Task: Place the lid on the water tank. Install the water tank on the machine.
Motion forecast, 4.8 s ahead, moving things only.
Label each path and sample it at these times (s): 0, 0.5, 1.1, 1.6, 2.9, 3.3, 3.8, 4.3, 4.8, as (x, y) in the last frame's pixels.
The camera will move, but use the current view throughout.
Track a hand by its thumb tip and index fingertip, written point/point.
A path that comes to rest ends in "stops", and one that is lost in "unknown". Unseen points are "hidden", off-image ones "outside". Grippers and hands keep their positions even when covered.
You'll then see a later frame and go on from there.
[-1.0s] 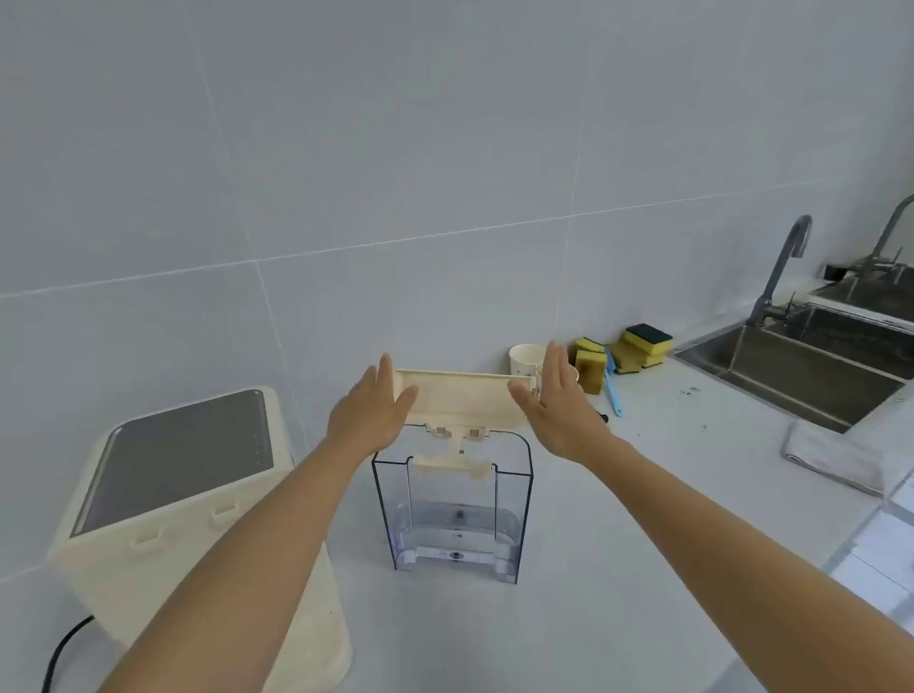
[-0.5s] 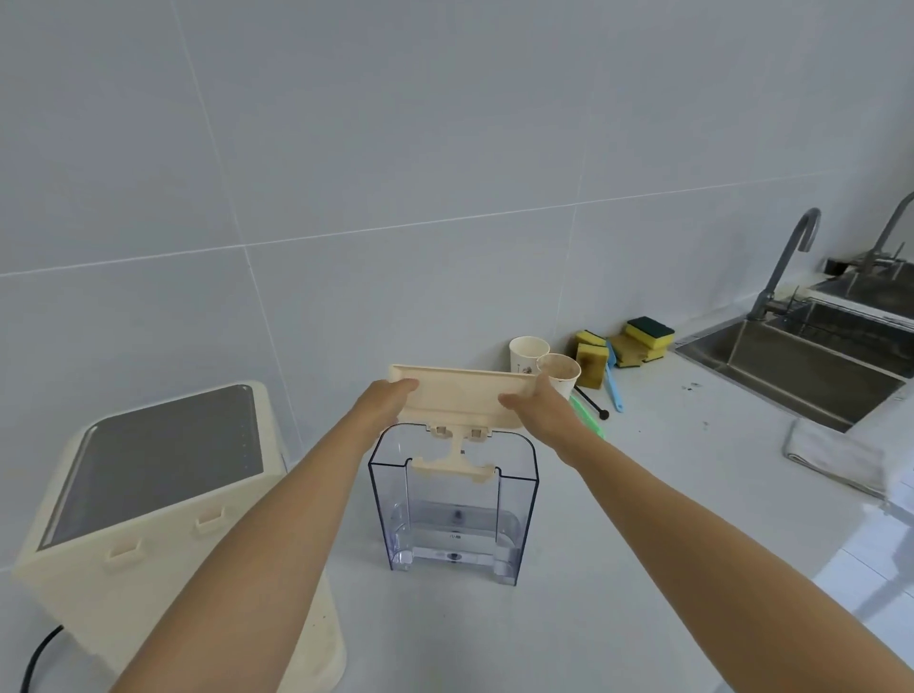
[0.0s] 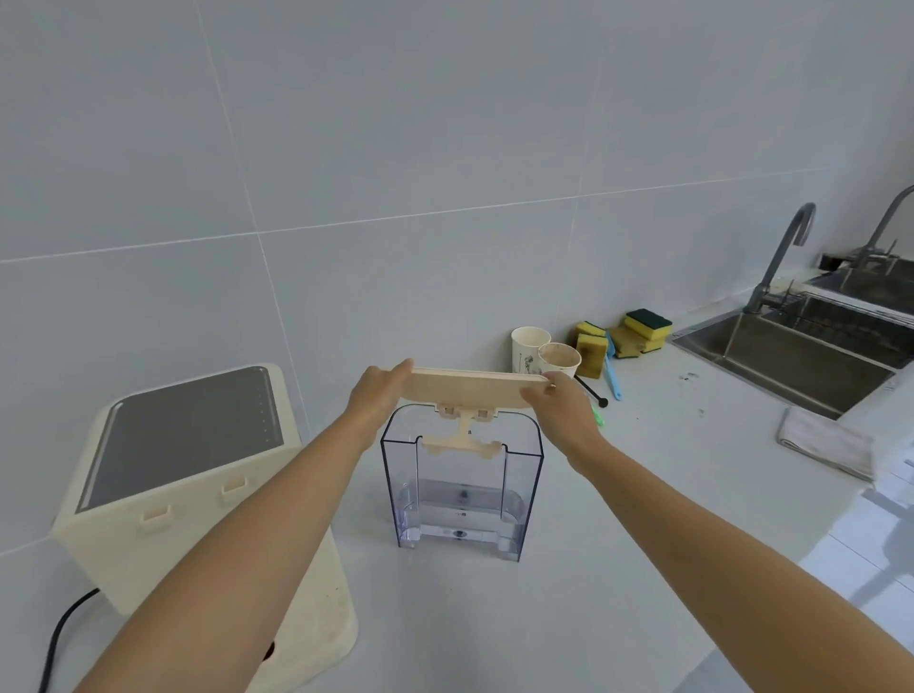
cream water tank lid: (471, 389) (467, 423) (465, 429) (464, 428) (464, 464) (466, 450) (454, 463) (441, 465) (457, 465)
clear plastic water tank: (461, 486) (461, 486) (461, 486) (466, 495) (465, 559) (467, 601) (471, 548) (458, 545) (461, 552)
left hand: (408, 359)/(399, 378) (395, 418)/(392, 419) (405, 431)/(369, 426) (432, 424)/(387, 460) (447, 414)/(424, 388) (522, 529)/(500, 515) (463, 522)/(467, 514) (402, 514)/(396, 490) (423, 518)/(360, 435)
right hand: (529, 387)/(526, 383) (522, 439)/(534, 415) (513, 444)/(542, 407) (507, 397)/(515, 387) (488, 427)/(516, 422) (431, 405)/(427, 382) (461, 421)/(454, 415) (510, 452)/(488, 427) (495, 495)/(542, 424)

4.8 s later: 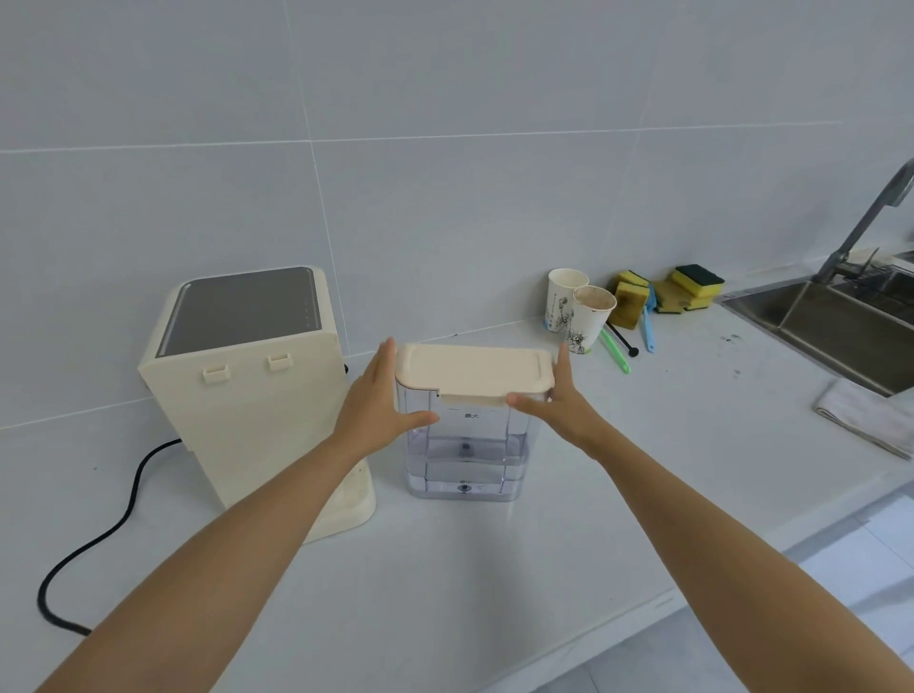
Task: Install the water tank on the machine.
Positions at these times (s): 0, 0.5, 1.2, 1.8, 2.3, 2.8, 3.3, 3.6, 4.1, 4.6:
cream water tank lid: (474, 372) (472, 372) (353, 342) (259, 324) (245, 328) (250, 347) (257, 367) stops
clear plastic water tank: (468, 446) (469, 443) (357, 427) (276, 425) (257, 428) (259, 440) (265, 455) (269, 457) stops
left hand: (438, 412)/(389, 335) (446, 450)/(415, 399) (327, 445)/(308, 404) (235, 443)/(225, 399) (212, 442)/(202, 404) (212, 455)/(207, 411) (226, 477)/(205, 427) (224, 480)/(212, 431) stops
right hand: (506, 399)/(561, 347) (496, 458)/(514, 409) (412, 424)/(421, 379) (327, 419)/(343, 372) (311, 425)/(319, 388) (309, 439)/(322, 397) (314, 454)/(329, 408) (317, 455)/(331, 412) (317, 458)/(332, 414) (316, 461)/(333, 421)

